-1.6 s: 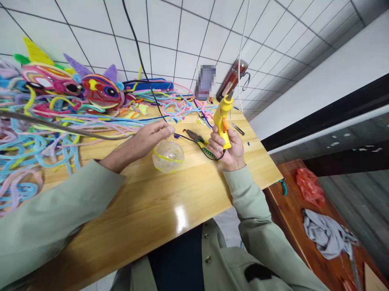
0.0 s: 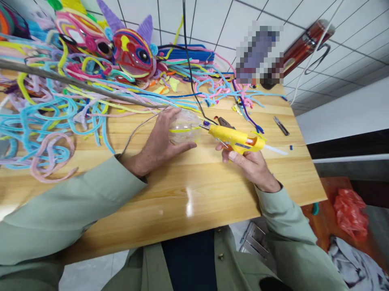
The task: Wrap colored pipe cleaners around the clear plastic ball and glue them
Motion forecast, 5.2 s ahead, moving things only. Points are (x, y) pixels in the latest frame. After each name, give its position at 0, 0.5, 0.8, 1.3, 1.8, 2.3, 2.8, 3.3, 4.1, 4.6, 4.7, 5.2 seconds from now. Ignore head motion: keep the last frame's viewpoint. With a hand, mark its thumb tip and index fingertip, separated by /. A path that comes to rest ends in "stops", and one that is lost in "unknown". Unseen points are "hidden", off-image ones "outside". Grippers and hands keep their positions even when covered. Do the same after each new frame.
yellow hot glue gun: (234, 138) (228, 142) stops
right hand: (226, 152)/(219, 150) (221, 154)/(214, 152) stops

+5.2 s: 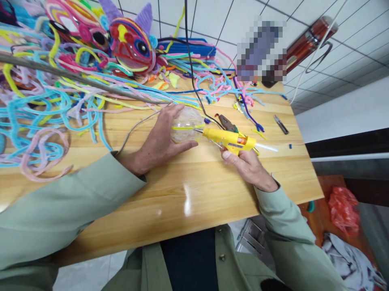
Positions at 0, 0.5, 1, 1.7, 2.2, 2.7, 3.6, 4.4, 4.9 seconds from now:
yellow hot glue gun: (229, 140) (236, 136) (330, 108) (286, 124) (284, 122) (284, 125) stops
clear plastic ball with yellow band: (187, 126) (185, 126) (184, 125) (182, 125) (182, 126) (184, 128) (186, 130) (199, 153) (201, 155)
left hand: (197, 148)/(184, 107) (196, 147)/(184, 106) (192, 147)/(181, 105) (192, 138)/(180, 103) (190, 139)/(179, 104) (192, 142)/(184, 107) (191, 141)/(188, 111) (207, 181)/(205, 138) (209, 181)/(206, 139)
right hand: (221, 153)/(219, 154) (227, 150)/(224, 154) (330, 110)/(306, 122) (293, 117)/(287, 121) (277, 124)/(282, 125) (253, 120)/(250, 118) (250, 97)/(250, 102) (209, 110)/(206, 110) (182, 105)/(180, 106)

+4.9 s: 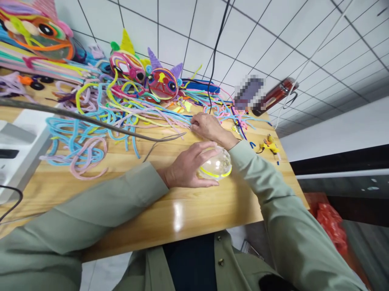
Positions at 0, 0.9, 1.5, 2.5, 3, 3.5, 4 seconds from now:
clear plastic ball with yellow band: (215, 163) (203, 148) (191, 134) (200, 146) stops
light blue pipe cleaner: (177, 115) (212, 127) (202, 142) (223, 143) (214, 152) (212, 150) (222, 152)
left hand: (218, 185)/(221, 152) (208, 161)/(206, 137) (198, 142)/(180, 117) (207, 156)/(202, 132) (209, 158)/(205, 133) (209, 160)/(207, 135) (204, 151)/(207, 136)
right hand: (193, 125)/(191, 126) (239, 142)/(235, 143) (206, 144)/(204, 141) (225, 144)/(220, 146) (216, 149)/(220, 154) (212, 149)/(216, 153) (211, 149)/(215, 154)

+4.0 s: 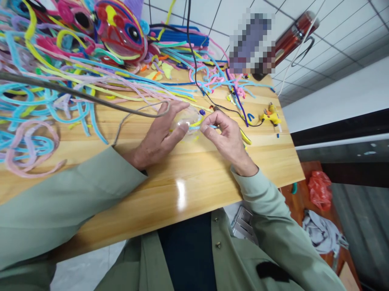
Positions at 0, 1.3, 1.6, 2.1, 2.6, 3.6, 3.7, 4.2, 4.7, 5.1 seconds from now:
light blue pipe cleaner: (211, 127) (212, 127) (197, 128) (196, 129) (192, 129) (191, 129) (191, 129) (240, 147) stops
left hand: (187, 128)/(192, 108) (191, 127)/(191, 108) (190, 126)/(190, 108) (191, 125)/(189, 108) (192, 124)/(189, 108) (191, 127)/(190, 105) (191, 126)/(189, 105) (193, 123)/(185, 108) stops
right hand: (196, 124)/(203, 131) (196, 126)/(202, 130) (195, 124)/(203, 128) (193, 124)/(200, 129) (190, 123)/(199, 130) (188, 122)/(198, 128) (190, 121)/(197, 127) stops

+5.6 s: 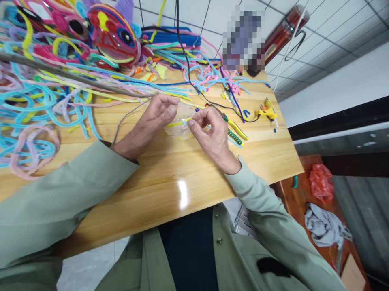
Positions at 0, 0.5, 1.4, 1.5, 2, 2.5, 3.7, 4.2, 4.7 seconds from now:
light blue pipe cleaner: (233, 143) (234, 143) (233, 143) (233, 143) (233, 143) (234, 144) (215, 134) stops
left hand: (177, 108)/(178, 106) (169, 99)/(174, 114) (176, 105)/(175, 108) (177, 108)/(175, 106) (188, 128)/(177, 105) (192, 132)/(183, 106) (185, 135)/(189, 107) (186, 136)/(190, 105) (185, 134)/(192, 102)
right hand: (187, 119)/(194, 124) (186, 118)/(193, 124) (185, 118)/(193, 124) (185, 118)/(193, 124) (185, 118)/(193, 123) (187, 118)/(194, 124) (245, 111)/(243, 109) (282, 123)/(280, 121) (270, 118)/(271, 120)

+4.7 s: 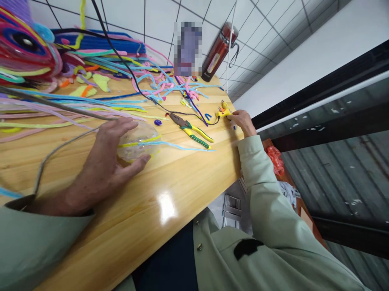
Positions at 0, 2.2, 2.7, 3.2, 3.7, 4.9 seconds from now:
light blue pipe cleaner: (177, 146) (171, 144) (160, 141) (172, 145) stops
small black metal snips: (233, 121) (169, 145) (149, 149) (154, 160) stops
left hand: (145, 153)/(142, 120) (150, 154)/(135, 129) (150, 156)/(141, 131) stops
right hand: (229, 118)/(230, 119) (204, 138)/(205, 131) (172, 151)/(169, 150) (167, 163)/(163, 157) stops

